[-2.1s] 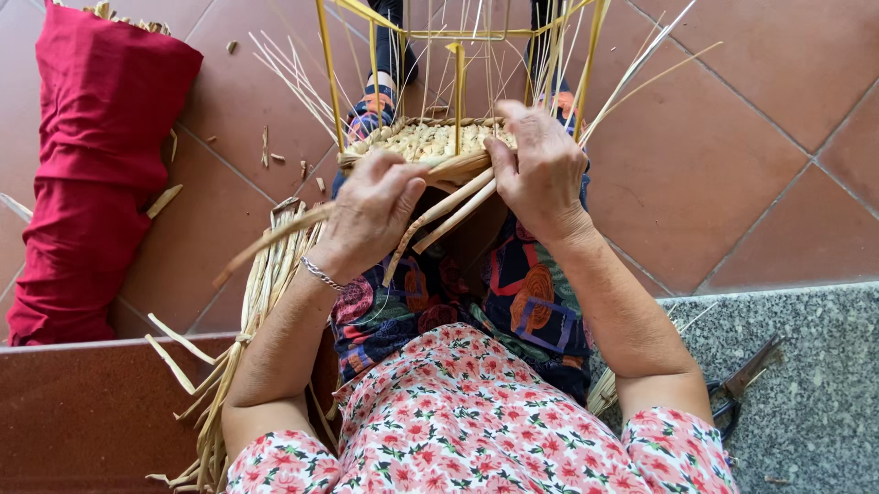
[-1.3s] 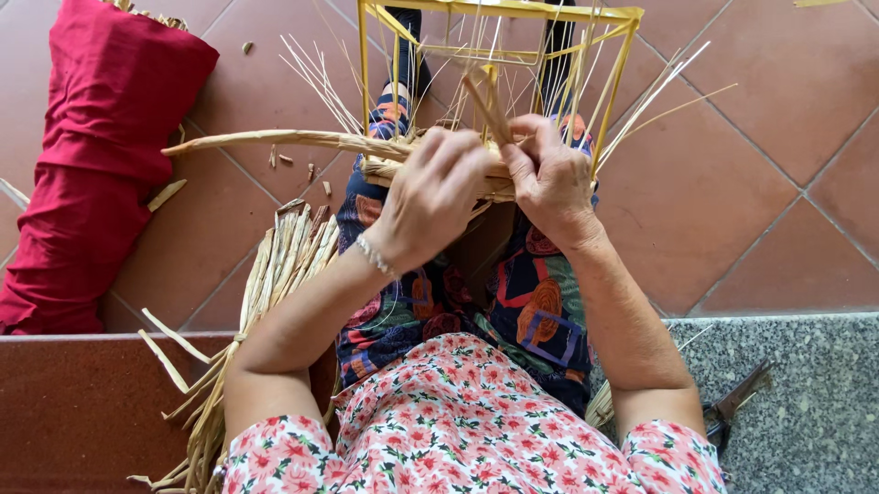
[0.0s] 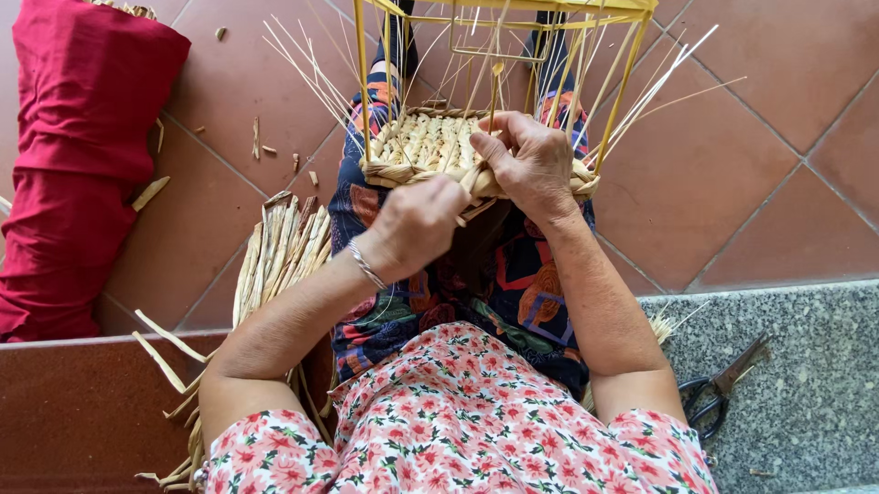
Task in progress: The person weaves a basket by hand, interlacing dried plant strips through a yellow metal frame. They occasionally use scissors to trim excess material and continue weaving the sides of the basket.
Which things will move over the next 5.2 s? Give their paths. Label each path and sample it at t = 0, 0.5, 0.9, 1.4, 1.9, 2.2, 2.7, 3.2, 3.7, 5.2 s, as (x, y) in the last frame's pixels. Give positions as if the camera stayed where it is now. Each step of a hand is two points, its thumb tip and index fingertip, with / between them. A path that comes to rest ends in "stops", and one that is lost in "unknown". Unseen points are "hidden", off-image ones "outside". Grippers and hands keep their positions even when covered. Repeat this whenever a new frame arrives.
woven basket with yellow metal frame: (483, 110) (471, 116) (459, 126) (429, 113) (444, 107) (467, 103) (471, 122) (483, 126) (486, 123) (495, 127)
long dried plant strip with a curled tip: hidden hidden hidden hidden (230, 252) (230, 252) (266, 228) (320, 192) (352, 197) (346, 245)
dried plant strip with a brown tip: (343, 268) (338, 216) (433, 250) (388, 231) (385, 232) (381, 232) (381, 236) (424, 214) (449, 197) (342, 150)
left hand: (459, 198)/(457, 199) (372, 181)/(349, 178) (382, 349)/(388, 344) (259, 257)/(255, 252) (237, 222)/(226, 204) (246, 206)/(234, 203) (173, 22)/(177, 53) (435, 166)/(427, 163) (448, 224)/(435, 192) (458, 220)/(463, 179)
right hand: (474, 136)/(485, 128) (472, 156)/(496, 120) (483, 139)/(491, 117) (486, 139)/(501, 118) (487, 139)/(500, 121) (480, 140)/(496, 122) (496, 140)/(494, 126) (510, 157)/(504, 141) (498, 155)/(500, 157) (472, 170)/(466, 165)

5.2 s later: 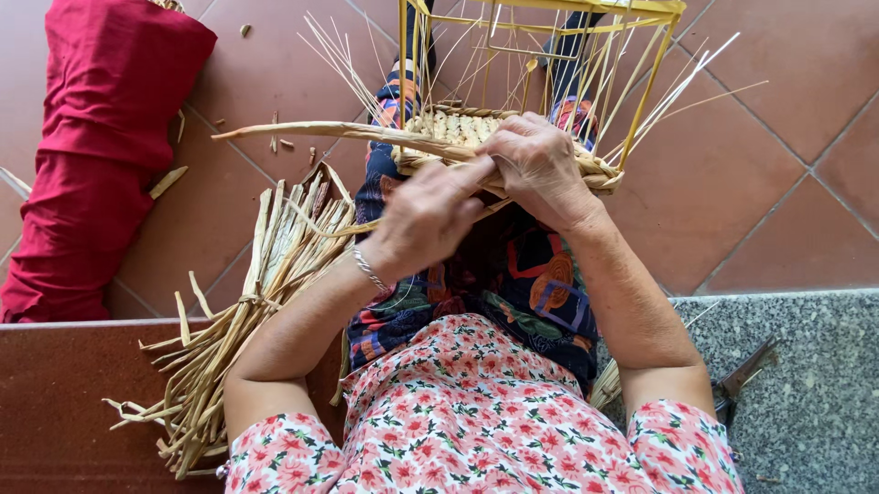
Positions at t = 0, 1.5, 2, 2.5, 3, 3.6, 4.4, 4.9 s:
woven basket with yellow metal frame: (515, 110) (518, 112) (528, 104) (525, 106) (528, 115) stops
long dried plant strip with a curled tip: (360, 228) (282, 135) (330, 168) (363, 186) (377, 218) (378, 177) (382, 205) (371, 230)
dried plant strip with a brown tip: (357, 130) (332, 178) (372, 158) (340, 218) (415, 215) (377, 206) (426, 73) (330, 115)
left hand: (474, 205)/(481, 162) (440, 159)/(435, 150) (441, 170)/(465, 180) (427, 169)/(408, 128) (423, 198)/(412, 204) (387, 184)/(389, 179) (446, 133)/(437, 132) (431, 160)/(401, 111)
right hand: (488, 154)/(483, 149) (475, 162)/(483, 150) (478, 155)/(479, 123) (454, 167)/(470, 164) (465, 142)/(481, 164) (462, 153)/(456, 130) (466, 153)/(461, 139) (455, 171)/(452, 161)

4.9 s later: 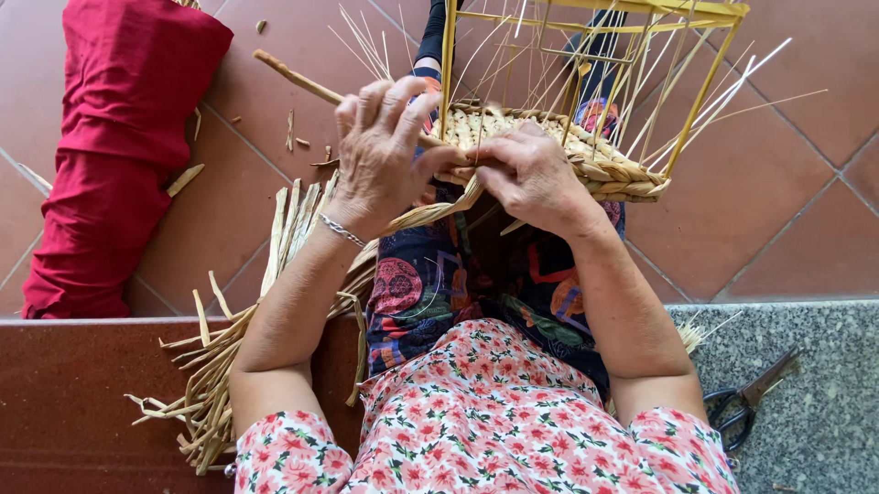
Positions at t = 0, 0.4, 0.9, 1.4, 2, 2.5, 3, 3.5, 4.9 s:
woven basket with yellow metal frame: (560, 113) (557, 114) (564, 117) (579, 108) (558, 104) (523, 107) (518, 109) (522, 112) (509, 98)
long dried plant strip with a curled tip: (391, 224) (394, 223) (301, 171) (486, 42) (361, 127) (286, 148) (287, 140) (288, 150) (341, 96)
dried plant strip with a brown tip: (357, 107) (370, 150) (352, 131) (412, 176) (388, 168) stops
left hand: (454, 156)/(427, 106) (433, 153)/(417, 154) (383, 149)/(368, 151) (449, 123)/(468, 95) (339, 116)/(360, 128) (246, 132)/(270, 121) (374, 132)/(397, 138) (370, 134)/(386, 139) (485, 205)/(487, 196)
right hand: (478, 168)/(475, 158) (468, 138)/(484, 117) (453, 173)/(456, 149) (455, 133)/(463, 119) (660, 138)/(668, 130) (535, 196)/(550, 142) (532, 198)/(544, 150) (595, 180)/(627, 154) (740, 385)/(786, 390)

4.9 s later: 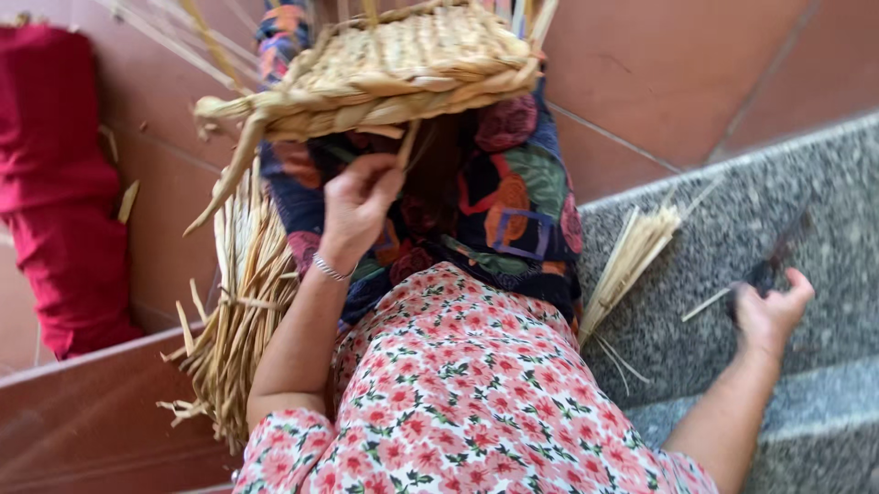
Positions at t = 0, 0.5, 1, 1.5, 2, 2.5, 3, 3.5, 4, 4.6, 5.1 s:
black-handled scissors: (766, 272) (583, 209) (575, 204) (531, 211) (530, 218) (536, 206) (526, 151) (518, 139) (533, 141) (440, 146) (376, 154)
left hand: (397, 176)/(397, 165) (393, 177)/(386, 166) (389, 174)/(384, 153) (384, 139)/(367, 122) (385, 131)/(370, 103) (400, 191)/(394, 173) (418, 162)/(416, 163) (417, 168)/(412, 170) (370, 146)/(391, 145) (342, 168)/(358, 180) (349, 168)/(365, 181)
right hand: (737, 273)/(788, 265) (592, 255)/(574, 191) (577, 248)/(576, 186) (532, 259)/(540, 187) (535, 269)/(540, 199) (552, 262)/(539, 181) (556, 173)/(536, 143) (548, 148)/(537, 141) (575, 198)/(542, 123) (491, 159)/(468, 121) (433, 161)/(398, 121)

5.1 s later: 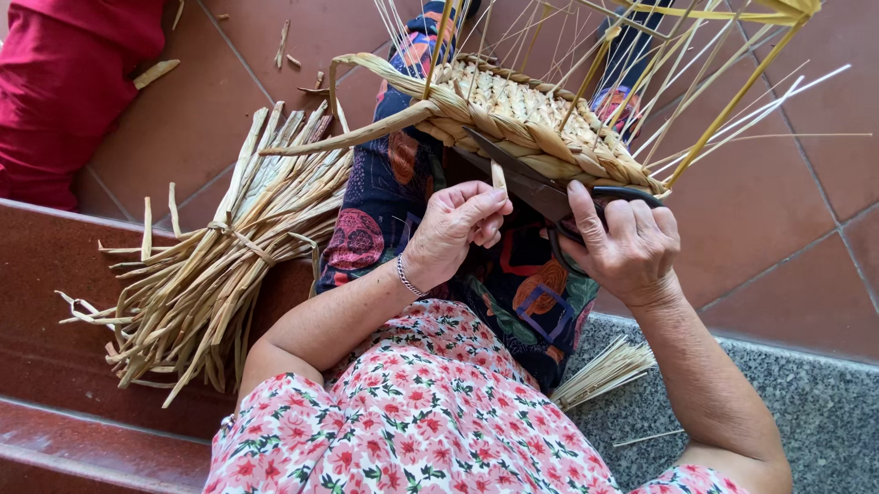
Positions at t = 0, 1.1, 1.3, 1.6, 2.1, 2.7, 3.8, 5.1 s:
woven basket with yellow metal frame: (556, 96) (611, 75) (617, 71) (619, 73) (622, 62) (589, 57) (516, 83) (514, 82)
black-handled scissors: (556, 203) (707, 424) (719, 425) stops
long dried plant strip with a curled tip: (350, 59) (319, 99) (382, 119) (335, 135) hidden hidden hidden (505, 214)
dried plant strip with a brown tip: (347, 139) (417, 128) (422, 134) (413, 126) (449, 13) (788, 30) (661, 119) (589, 162)
left hand: (497, 193)/(502, 210) (444, 90)/(443, 70) (446, 127)/(444, 90) (439, 136)/(420, 120) (408, 43)/(390, 7) (407, 48)/(390, 17) (637, 170)/(635, 151) (588, 157)/(603, 148)
right hand: (563, 224)/(572, 182) (732, 391)/(754, 395) (710, 245)/(715, 240) (491, 109)/(493, 82) (491, 77)/(509, 82) (801, 138)/(840, 142) (681, 166)/(680, 157) (664, 157)/(672, 161)

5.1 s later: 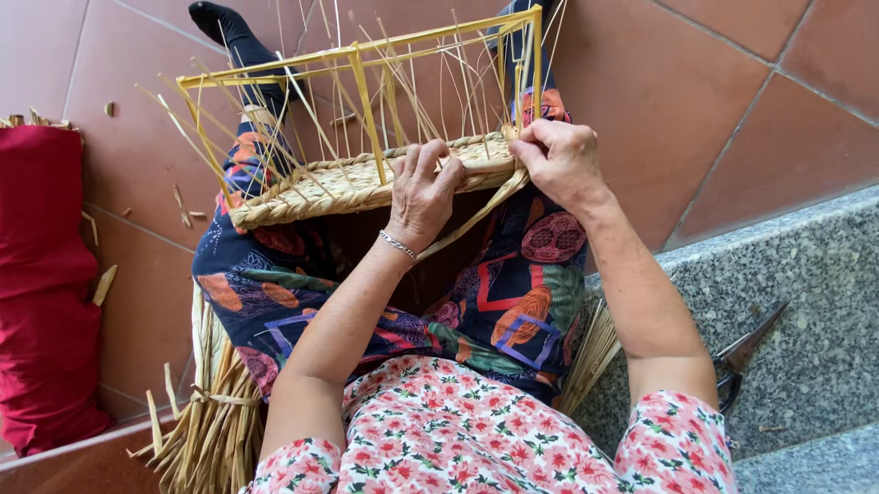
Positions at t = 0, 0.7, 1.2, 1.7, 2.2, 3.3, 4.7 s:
woven basket with yellow metal frame: (378, 137) (376, 140) (384, 155) (371, 132) (378, 130) (385, 130) (398, 136)
long dried plant strip with a curled tip: (446, 240) (449, 239) (461, 251) (436, 230) (394, 251) (350, 192) (371, 205)
dried plant strip with a brown tip: (474, 167) (473, 182) (485, 206) (467, 164) (458, 171) (505, 214) (471, 153)
left hand: (452, 174)/(457, 162) (459, 191)/(449, 186) (476, 216)/(457, 215) (456, 173)/(445, 172) (456, 224)/(457, 201) (496, 220)/(497, 183) (474, 150)/(469, 139)
right hand: (512, 142)/(522, 141) (521, 138)/(526, 143) (533, 155)/(530, 161) (513, 170)/(508, 157) (515, 165)/(499, 130) (504, 150)/(500, 143) (507, 136)/(506, 133)

